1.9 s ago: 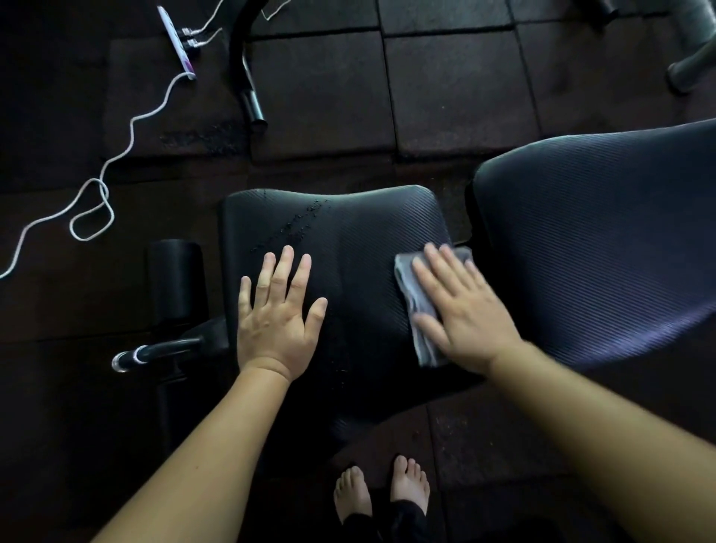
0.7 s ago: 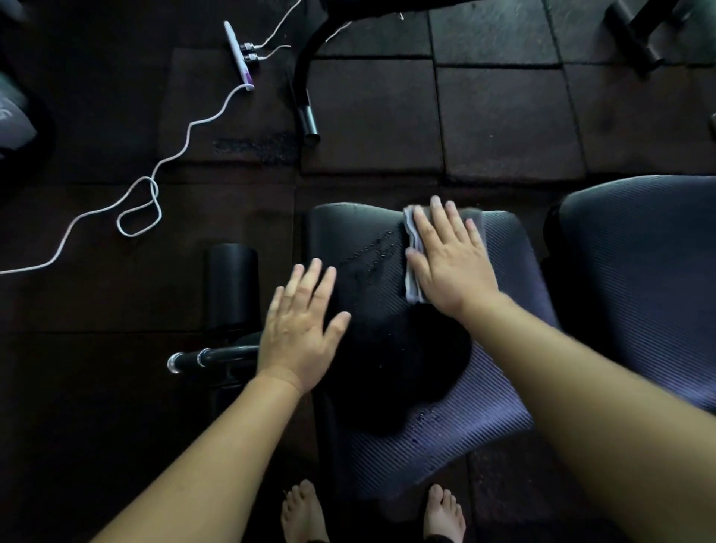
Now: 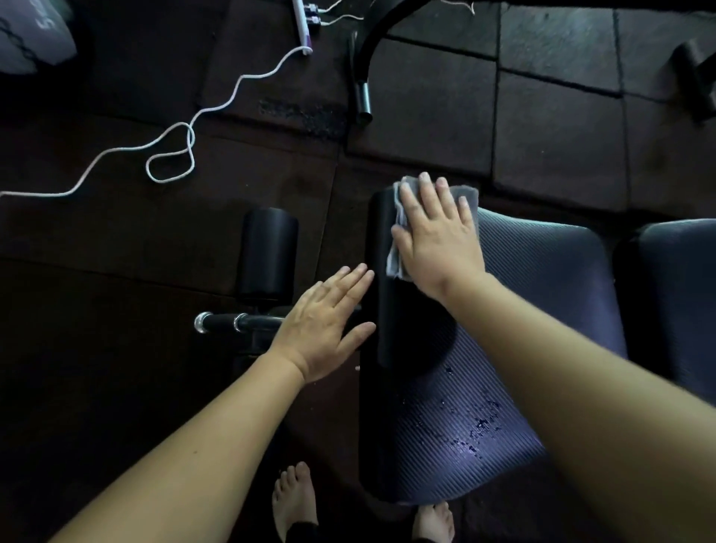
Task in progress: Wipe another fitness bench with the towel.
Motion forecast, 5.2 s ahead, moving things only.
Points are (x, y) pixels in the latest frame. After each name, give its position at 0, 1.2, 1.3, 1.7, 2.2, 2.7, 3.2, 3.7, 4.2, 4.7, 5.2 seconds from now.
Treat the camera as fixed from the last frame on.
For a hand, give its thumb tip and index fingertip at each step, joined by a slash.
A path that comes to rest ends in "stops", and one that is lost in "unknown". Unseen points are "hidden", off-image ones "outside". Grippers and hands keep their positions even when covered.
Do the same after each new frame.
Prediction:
grey folded towel: (433, 228) (403, 239) (405, 294) (403, 306) (414, 350) (445, 344) (480, 395) (538, 374) (483, 255) (465, 357) outside
left hand: (370, 321)/(367, 271) (362, 381)/(357, 325) (362, 393)/(358, 334) (360, 422)/(355, 360) (365, 450)/(360, 380) (376, 465)/(366, 388) (383, 464)/(369, 385) (398, 434)/(379, 358) (398, 429)/(380, 353) (389, 424)/(375, 349) outside/(84, 515)
right hand: (397, 227)/(406, 186) (364, 256)/(381, 200) (365, 309)/(382, 248) (365, 319)/(381, 262) (373, 359)/(395, 304) (405, 344)/(437, 294) (437, 393)/(472, 340) (492, 372)/(527, 319) (447, 246)/(485, 207) (436, 359)/(433, 319) outside/(219, 462)

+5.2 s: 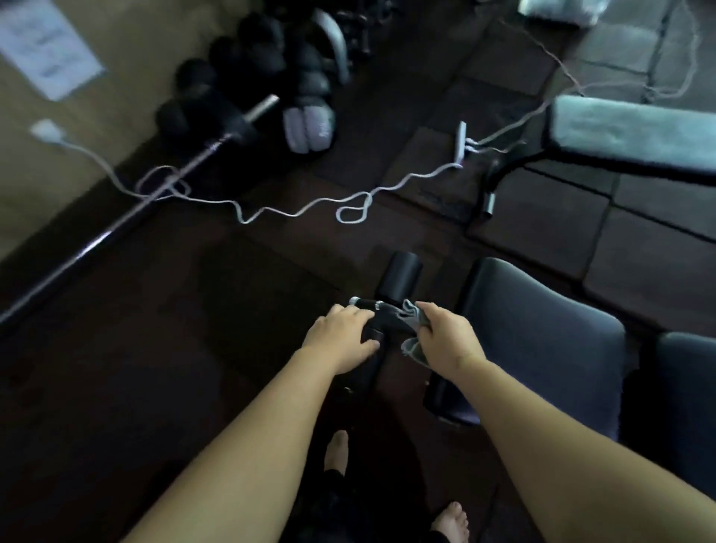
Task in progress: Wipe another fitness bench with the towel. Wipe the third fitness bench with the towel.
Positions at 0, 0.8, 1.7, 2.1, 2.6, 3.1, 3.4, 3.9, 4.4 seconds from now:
grey folded towel: (416, 331) (203, 178) (434, 3) (570, 15) outside outside outside outside outside
left hand: (377, 339)/(371, 309) (155, 211)/(162, 189) (391, 8)/(403, 5) (525, 9)/(537, 12) outside outside outside outside outside
right hand: (421, 321)/(416, 304) (199, 170)/(200, 160) outside (570, 12)/(575, 10) outside outside outside outside outside

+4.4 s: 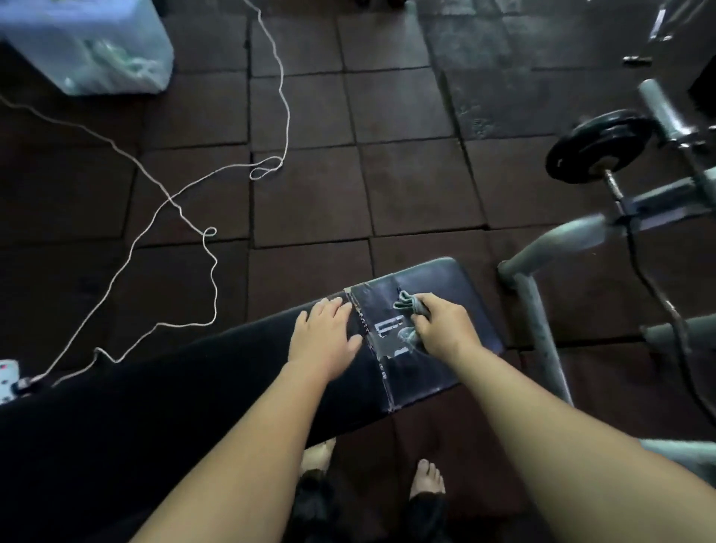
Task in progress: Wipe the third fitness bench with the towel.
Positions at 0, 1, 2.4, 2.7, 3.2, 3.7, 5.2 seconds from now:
grey folded towel: (411, 320) (423, 329) (437, 298) (444, 321) (459, 341) (473, 323) (387, 321)
left hand: (358, 332)/(347, 299) (351, 337)/(337, 310) (349, 336)/(335, 310) (350, 336)/(336, 310) (349, 335)/(335, 309) (349, 334)/(335, 308) (324, 353)/(312, 325)
right hand: (418, 317)/(408, 304) (405, 342)/(399, 310) (415, 304)/(416, 276) (428, 330)/(421, 301) (447, 352)/(438, 321) (455, 330)/(451, 301) (364, 323)/(370, 293)

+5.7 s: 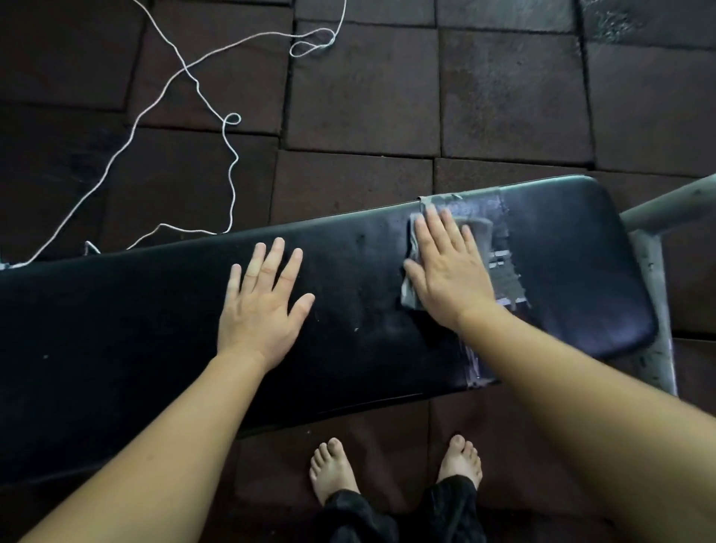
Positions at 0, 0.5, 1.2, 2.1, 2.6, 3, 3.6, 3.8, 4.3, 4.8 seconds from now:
grey folded towel: (445, 262) (379, 259) (393, 245) (400, 326) (412, 296) (329, 348) (203, 297) (302, 283) (292, 292) (256, 379)
left hand: (305, 291)/(291, 249) (249, 298)/(230, 255) (247, 297)/(231, 254) (247, 296)/(229, 254) (246, 297)/(229, 255) (244, 298)/(229, 256) (126, 319)/(114, 277) stops
right hand: (410, 258)/(424, 215) (338, 268)/(356, 215) (354, 240)/(383, 197) (362, 334)/(376, 280) (377, 304)/(385, 254) (296, 367)/(301, 309) (159, 308)/(175, 254) (264, 289)/(284, 240) (251, 293)/(276, 244) (222, 392)/(233, 334)

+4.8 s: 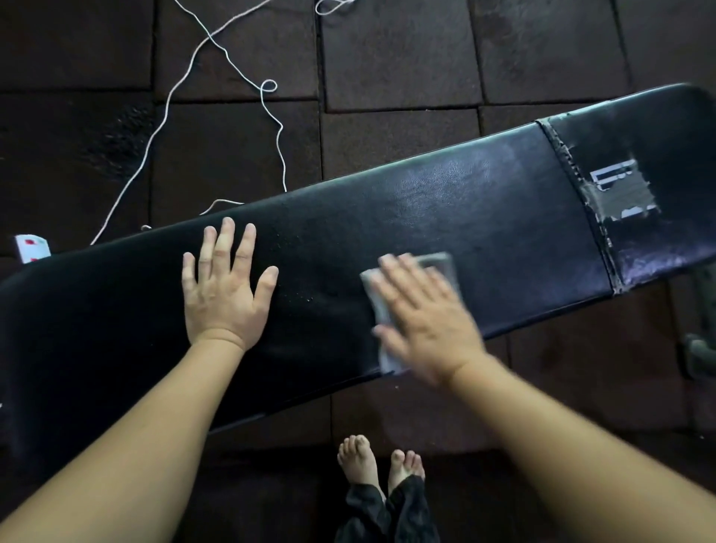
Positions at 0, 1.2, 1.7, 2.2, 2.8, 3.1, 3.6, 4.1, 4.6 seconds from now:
grey folded towel: (412, 310) (512, 212) (387, 272) (245, 300) (197, 277) (317, 230) (327, 293) (340, 301) (281, 260)
left hand: (268, 266)/(243, 228) (267, 265)/(241, 227) (269, 266)/(244, 227) (162, 299)/(146, 254) (130, 319)/(115, 274) stops
right hand: (380, 327)/(378, 271) (473, 209)/(495, 166) (354, 286)/(355, 233) (201, 321)/(209, 262) (156, 295)/(162, 239) (275, 221)/(311, 182) (286, 292)/(323, 247) (304, 296)/(338, 253) (242, 265)/(258, 215)

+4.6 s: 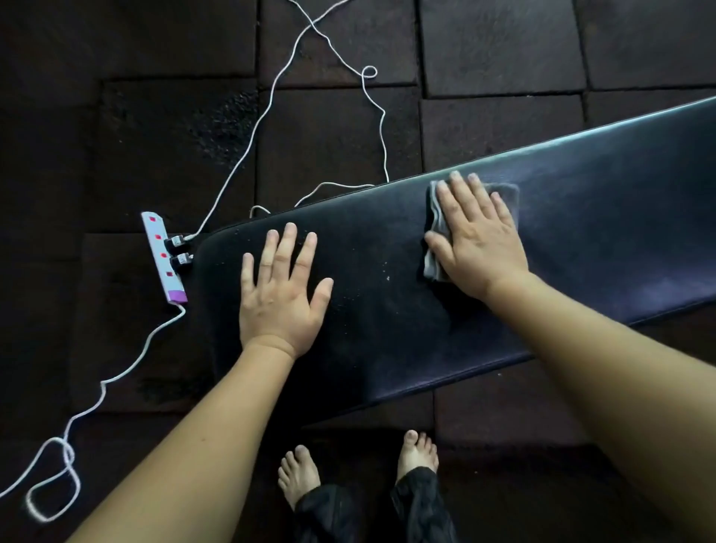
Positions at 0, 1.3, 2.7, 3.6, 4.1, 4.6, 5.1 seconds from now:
grey folded towel: (470, 230) (318, 245) (244, 278) (259, 385) (300, 379) (298, 378) (299, 355)
left hand: (324, 279)/(305, 235) (244, 318)/(233, 270) (212, 378)/(202, 319) (225, 410)/(208, 349) (222, 411)/(208, 351) (223, 409)/(207, 346) (223, 408)/(203, 345)
right hand: (431, 234)/(443, 185) (277, 250)/(293, 198) (206, 294)/(205, 243) (228, 408)/(221, 348) (266, 395)/(268, 335) (265, 392)/(263, 337) (270, 373)/(262, 318)

